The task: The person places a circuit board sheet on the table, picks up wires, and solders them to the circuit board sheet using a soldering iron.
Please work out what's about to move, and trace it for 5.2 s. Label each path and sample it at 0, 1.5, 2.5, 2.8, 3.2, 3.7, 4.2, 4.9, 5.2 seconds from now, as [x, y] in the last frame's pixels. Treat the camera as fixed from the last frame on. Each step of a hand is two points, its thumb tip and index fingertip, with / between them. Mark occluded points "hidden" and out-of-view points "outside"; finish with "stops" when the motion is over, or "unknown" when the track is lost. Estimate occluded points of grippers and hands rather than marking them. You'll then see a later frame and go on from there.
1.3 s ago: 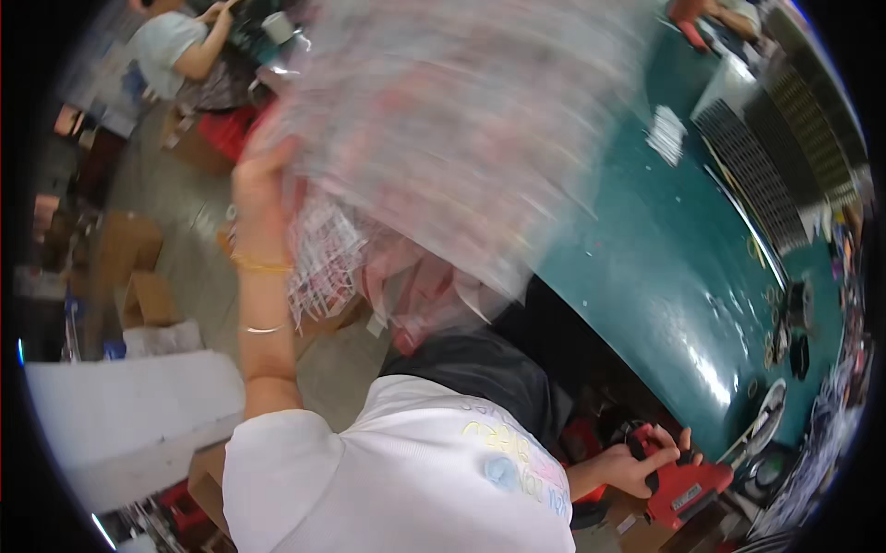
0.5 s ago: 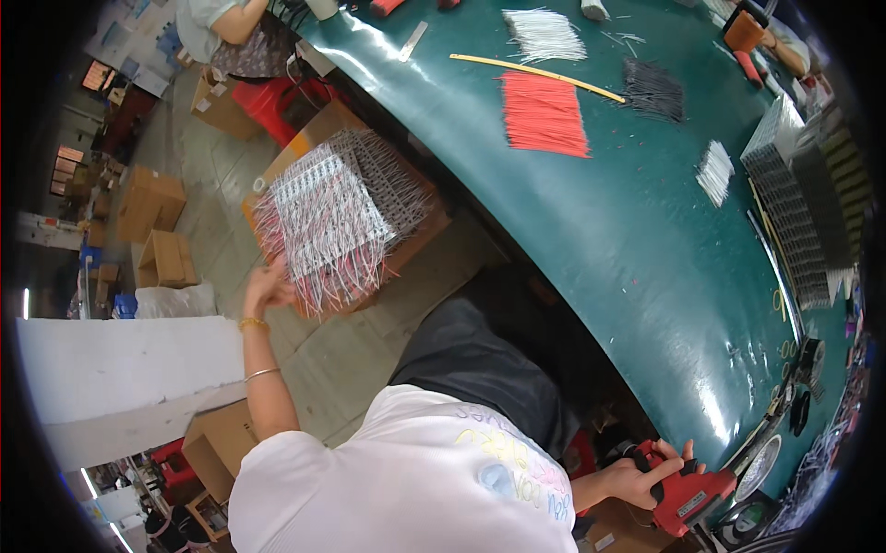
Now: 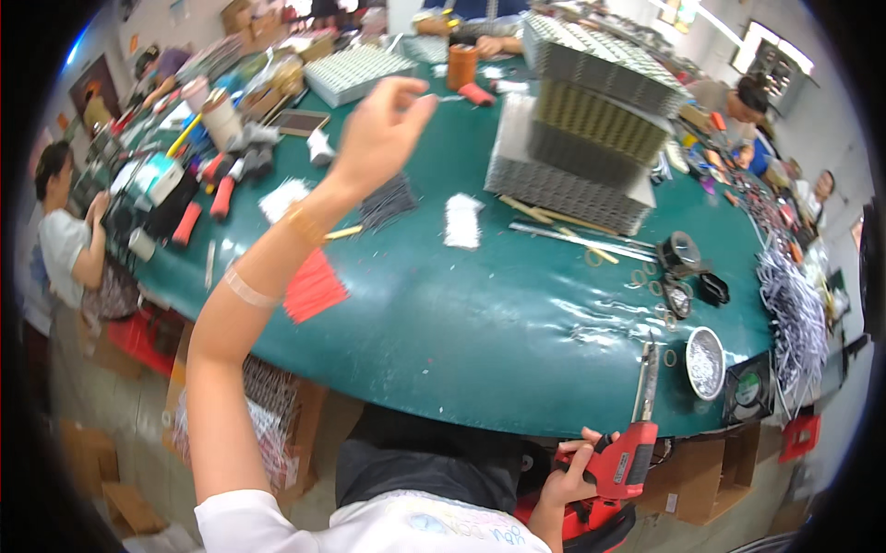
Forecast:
red soldering gun: [626, 456] [660, 477] [587, 449] [579, 420] [589, 420] [596, 439] [624, 436] [578, 442] [581, 448]
white circuit board sheet: [598, 50] [461, 215] [520, 350] [556, 346] [564, 347] stops
small bunch of white wires: hidden hidden hidden hidden hidden hidden [467, 285] [477, 318] [476, 320]
left hand: [431, 103]/[419, 90] [287, 192]/[275, 184] [463, 418]/[472, 391] [495, 442]/[518, 411] [456, 234]/[462, 221] [457, 235]/[452, 230] [462, 286]/[452, 288] [473, 325]/[463, 327] [474, 325]/[463, 327]
right hand: [587, 444]/[617, 430] [629, 458]/[655, 452] [550, 431]/[569, 420] [545, 421]/[571, 413] [560, 415]/[583, 413] [563, 426]/[572, 421] [582, 432]/[601, 419] [545, 470]/[548, 431] [534, 479]/[545, 450]

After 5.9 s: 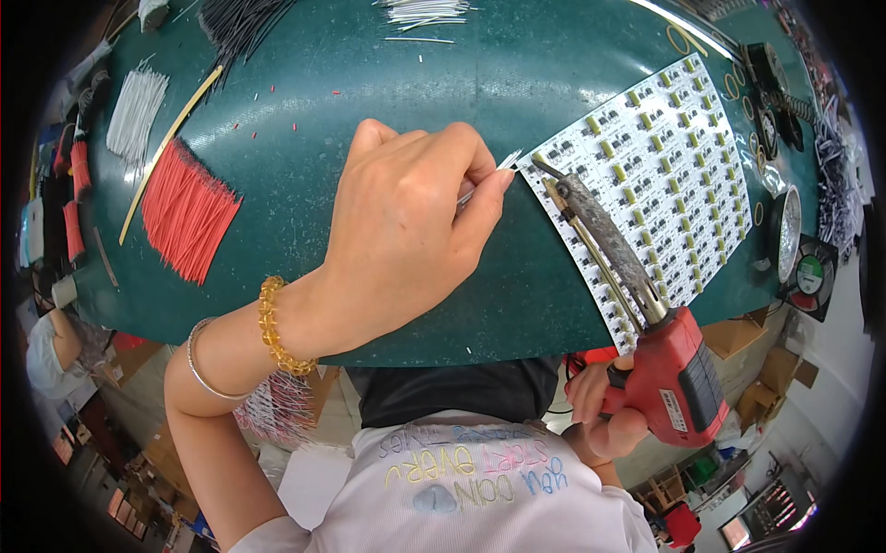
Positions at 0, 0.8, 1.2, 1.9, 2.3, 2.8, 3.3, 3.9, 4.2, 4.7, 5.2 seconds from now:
red soldering gun: [673, 371] [681, 383] [672, 378] [677, 378] [683, 385] [669, 380] [678, 385] [687, 396] [677, 391] stops
small bunch of white wires: [503, 166] [487, 189] [491, 187] [492, 185] [515, 174] [499, 204] [497, 204] [512, 189] [520, 190] stops
left hand: [497, 178]/[477, 187] [506, 184]/[485, 188] [508, 183]/[485, 194] [504, 183]/[483, 194] [489, 179]/[481, 178] [502, 204]/[488, 207] [502, 204]/[485, 204] [501, 204]/[486, 208] [510, 205]/[496, 214] stops
right hand: [634, 436]/[609, 342] [645, 447]/[629, 342] [640, 438]/[622, 349] [631, 427]/[628, 341] [629, 439]/[636, 346] [614, 437]/[615, 357] [631, 430]/[632, 349] [653, 449]/[643, 364] [645, 447]/[634, 357] [623, 442]/[613, 367] [628, 444]/[626, 358]

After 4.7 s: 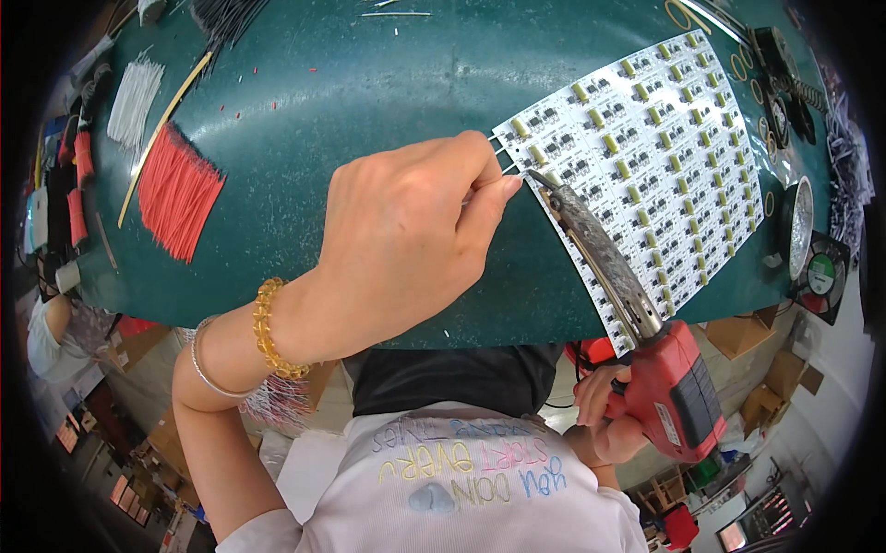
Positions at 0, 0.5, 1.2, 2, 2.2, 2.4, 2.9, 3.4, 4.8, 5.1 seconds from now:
red soldering gun: [673, 383] [677, 384] [684, 405] [678, 401] [682, 401] [671, 403] [670, 402] [712, 396] [708, 412] [699, 419]
small bunch of white wires: [507, 167] [507, 165] [517, 180] [517, 178] [512, 174] [531, 197] hidden hidden [475, 162] [475, 162]
left hand: [499, 180]/[475, 192] [502, 181]/[478, 187] [502, 205]/[492, 204] [500, 194]/[489, 196] [505, 200]/[491, 200] [514, 208]/[503, 210] [517, 203]/[504, 207] [516, 205]/[504, 202] [487, 227]/[477, 221] [487, 229]/[483, 234]
right hand: [616, 443]/[610, 361] [621, 445]/[624, 352] [653, 457]/[651, 364] [632, 465]/[632, 370] [639, 457]/[639, 365] [632, 455]/[629, 365] [599, 436]/[610, 383] [662, 409]/[701, 342] [649, 438]/[672, 365] [648, 452]/[657, 369]

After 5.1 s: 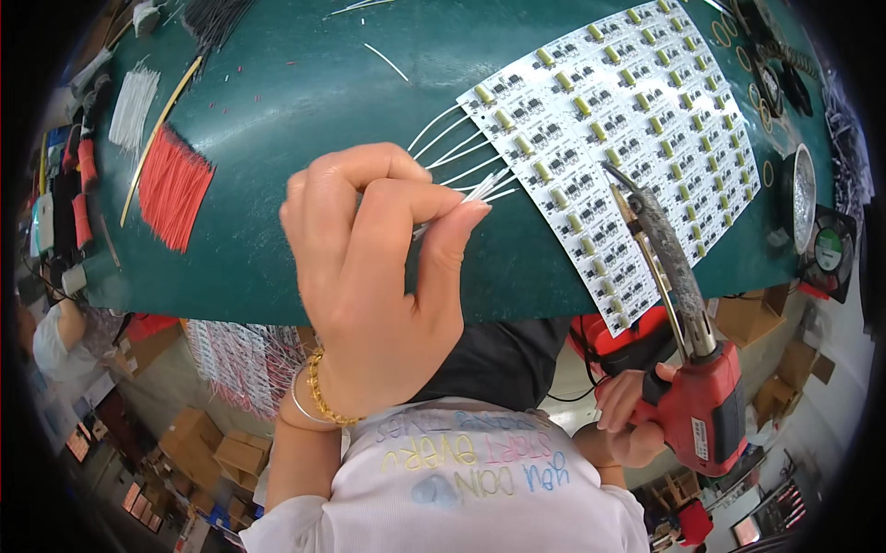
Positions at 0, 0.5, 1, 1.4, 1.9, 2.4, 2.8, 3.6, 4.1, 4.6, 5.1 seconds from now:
red soldering gun: [703, 402] [692, 403] [680, 398] [683, 400] [681, 404] [685, 404] [690, 412] [670, 411] [683, 416] [680, 420] [668, 418]
small bunch of white wires: [480, 192] [498, 189] [498, 191] [500, 189] [510, 205] [509, 204] [532, 220] [525, 214] [523, 215] [526, 226] [525, 228]
left hand: [454, 198]/[447, 200] [478, 199]/[475, 202] [478, 201]/[475, 204] [479, 200]/[476, 203] [490, 221]/[487, 220] [492, 216]/[487, 222] [506, 229]/[505, 235] [515, 225]/[501, 242] [498, 228]/[491, 236] [507, 240]/[496, 250] [504, 236]/[495, 248]
right hand: [648, 440]/[656, 349] [649, 462]/[643, 365] [637, 430]/[612, 410] [642, 466]/[634, 370] [645, 455]/[633, 370] [630, 453]/[631, 358] [649, 465]/[651, 372] [620, 424]/[599, 426] [634, 458]/[633, 366] [639, 480]/[650, 387] [596, 421]/[599, 414]

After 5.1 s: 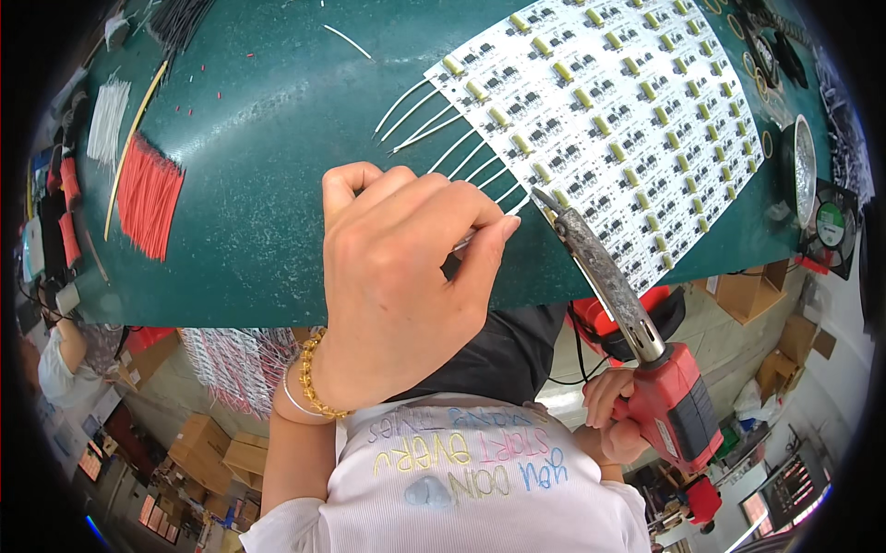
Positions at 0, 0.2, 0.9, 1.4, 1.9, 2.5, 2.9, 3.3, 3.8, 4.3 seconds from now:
red soldering gun: [674, 402] [687, 405] [694, 409] [676, 402] [695, 407] [678, 412] [679, 415] [680, 412] [677, 421] [683, 416]
small bunch of white wires: [514, 209] [521, 209] [543, 228] [534, 210] [532, 211] [545, 230] [550, 228] [526, 249] [555, 243] [553, 238]
left hand: [491, 219]/[482, 232] [499, 222]/[488, 233] [512, 225]/[510, 229] [516, 209]/[510, 214] [501, 208]/[502, 209] [520, 231]/[510, 244] [519, 230]/[512, 245] [485, 244]/[476, 255] [521, 240]/[519, 251] [523, 236]/[522, 248]
right hand: [600, 407]/[603, 400] [649, 456]/[638, 368] [640, 461]/[638, 363] [644, 394]/[617, 387] [650, 455]/[650, 363] [640, 459]/[630, 379] [628, 457]/[635, 369] [634, 461]/[634, 368] [617, 461]/[632, 387] [642, 460]/[638, 378]

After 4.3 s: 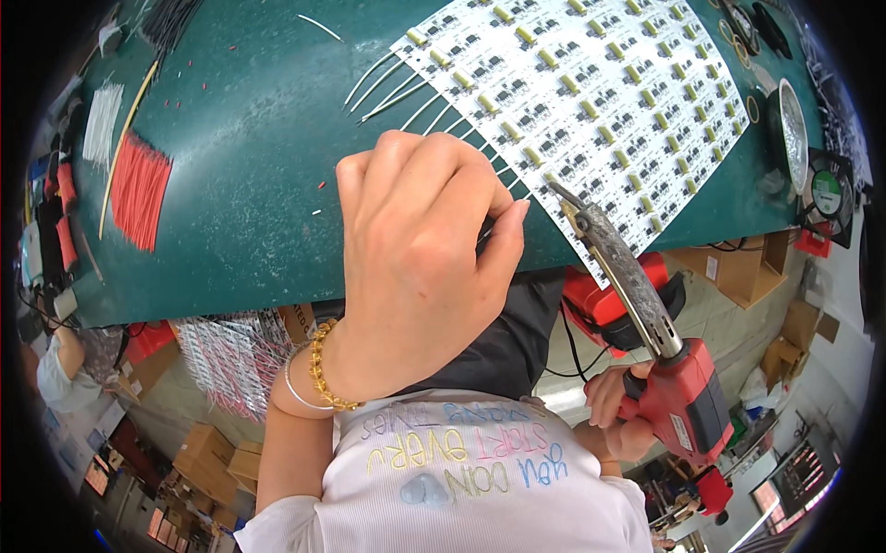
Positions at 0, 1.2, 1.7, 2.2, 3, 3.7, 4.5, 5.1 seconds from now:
red soldering gun: [687, 395] [692, 378] [693, 379] [687, 396] [676, 401] [701, 309] [681, 249] [703, 249]
small bunch of white wires: [521, 198] [473, 178] stops
single white wire: hidden hidden [250, 146] [511, 242] [521, 224] [491, 193] stops
left hand: [495, 206]/[493, 215] [309, 75]/[318, 28] [251, 153]/[245, 145] [488, 237]/[496, 233] [503, 225]/[512, 224] [495, 223]/[493, 213] outside [290, 1]/[284, 5]
right hand: [646, 445]/[636, 359] [653, 426]/[643, 345] [658, 434]/[648, 338] [645, 445]/[633, 349] [607, 443]/[613, 364] [645, 346]/[658, 246] [625, 270]/[622, 209] [650, 249]/[653, 198]

